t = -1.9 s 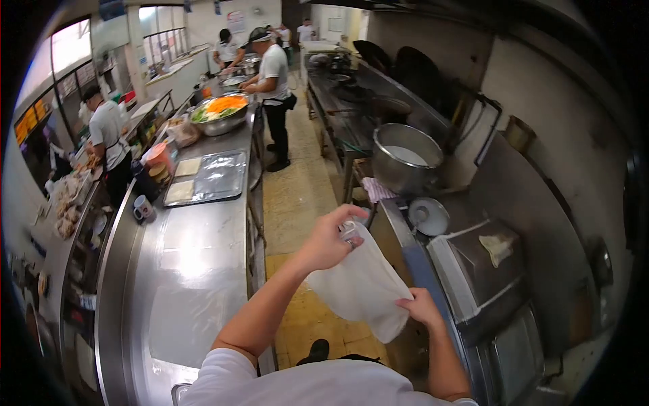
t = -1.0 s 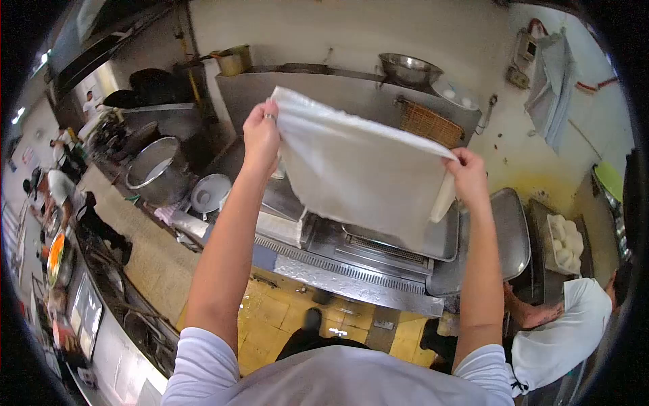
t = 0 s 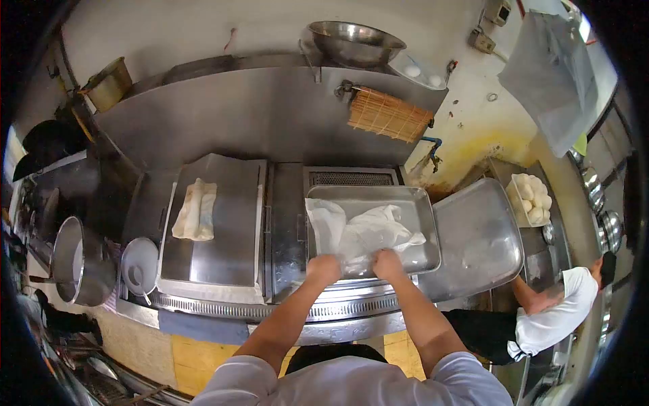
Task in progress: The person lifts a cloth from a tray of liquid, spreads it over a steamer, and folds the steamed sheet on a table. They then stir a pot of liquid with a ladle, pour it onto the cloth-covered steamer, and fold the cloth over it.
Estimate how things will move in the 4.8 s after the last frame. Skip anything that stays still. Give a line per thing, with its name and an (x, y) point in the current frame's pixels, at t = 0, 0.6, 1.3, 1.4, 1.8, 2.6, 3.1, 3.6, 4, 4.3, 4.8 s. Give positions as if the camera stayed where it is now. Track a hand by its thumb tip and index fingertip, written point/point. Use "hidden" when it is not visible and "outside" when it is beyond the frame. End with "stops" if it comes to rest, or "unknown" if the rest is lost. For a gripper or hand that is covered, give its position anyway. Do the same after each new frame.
thin white cloth: (365, 235) (372, 234) (376, 258) (349, 234) (368, 253) (376, 253) (387, 256) (354, 248) (375, 260) (357, 246) (361, 249)
left hand: (337, 270)/(331, 269) (352, 248)/(349, 246) (371, 216)/(374, 209) (340, 199)/(347, 186) (368, 209)/(383, 197) (376, 212)/(380, 204) (382, 208)/(393, 198) (341, 259)/(336, 260) (374, 218)/(380, 207) (338, 212)/(345, 197) (344, 216)/(356, 204)
right hand: (376, 262)/(376, 258) (378, 251)/(375, 251) (365, 233)/(356, 228) (370, 249)/(366, 246) (362, 235)/(356, 229) (373, 224)/(366, 221) (376, 226)/(367, 218) (387, 252)/(385, 248) (374, 230)/(369, 227) (391, 235)/(386, 230) (388, 233)/(383, 227)

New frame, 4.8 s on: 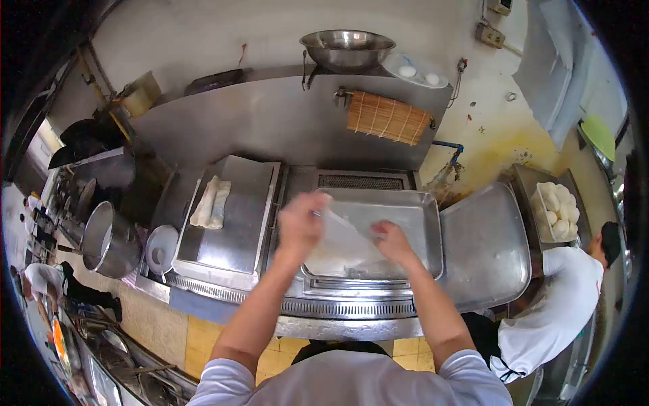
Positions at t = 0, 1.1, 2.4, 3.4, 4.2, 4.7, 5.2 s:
thin white cloth: (340, 246) (351, 248) (351, 259) (343, 251) (340, 252) (350, 243) (345, 224)
left hand: (314, 210)/(323, 199) (305, 228)/(300, 222) (337, 267)/(331, 263) (330, 216)/(338, 206) (275, 225)/(275, 221) (375, 198)/(375, 190) (330, 168)/(332, 159)
right hand: (378, 235)/(374, 228) (413, 235)/(412, 236) (381, 257)/(383, 255) (359, 237)/(355, 231) (403, 243)/(400, 244) (380, 197)/(375, 189) (383, 240)/(378, 232)

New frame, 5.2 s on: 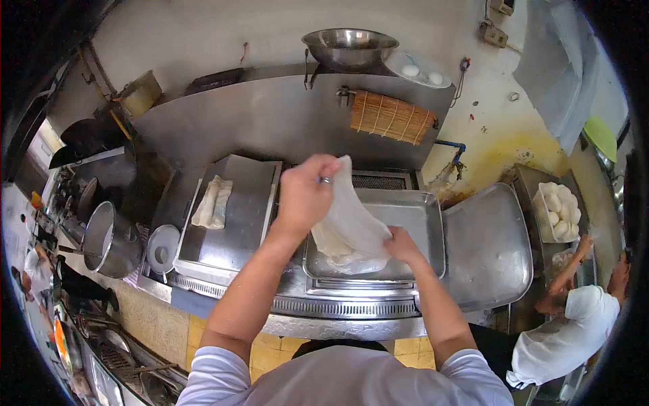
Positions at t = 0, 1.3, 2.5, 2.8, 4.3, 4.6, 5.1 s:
thin white cloth: (348, 225) (355, 234) (362, 257) (343, 229) (396, 232) (392, 232) (388, 232)
left hand: (333, 169)/(336, 160) (339, 193)/(344, 183) (352, 246)/(350, 245) (311, 186)/(310, 181) (352, 262)/(343, 266) (347, 251)/(342, 255) (353, 259)/(351, 242)
right hand: (386, 240)/(381, 232) (378, 234)/(373, 232) (379, 244)/(379, 240) (383, 244)/(379, 241) (438, 166)/(432, 170) (430, 162)/(423, 168) (407, 175)/(403, 183)

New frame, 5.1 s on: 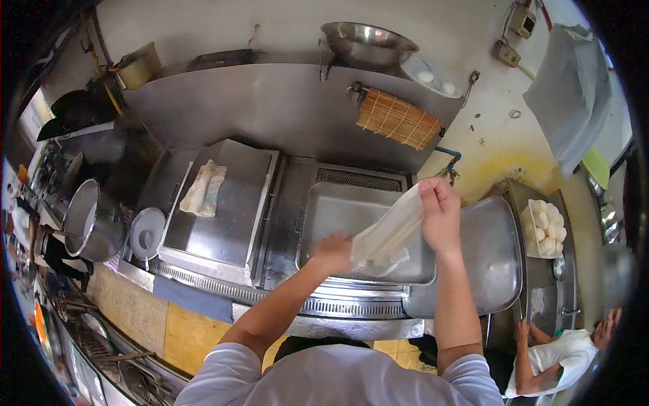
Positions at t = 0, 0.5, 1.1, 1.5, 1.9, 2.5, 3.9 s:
thin white cloth: (388, 234) (400, 232) (412, 223) (415, 236) (378, 254) (367, 223) (368, 229)
left hand: (350, 259)/(349, 241) (361, 238)/(359, 238) (317, 192)/(328, 176) (313, 194)/(318, 179) (308, 212)/(307, 215) (329, 259)/(334, 248) (315, 318)/(309, 302)
right hand: (424, 183)/(418, 190) (457, 183)/(450, 189) (550, 189)/(541, 191) (552, 225)/(543, 229) (479, 237)/(474, 241) (398, 245)/(397, 245) (348, 270)/(353, 271)

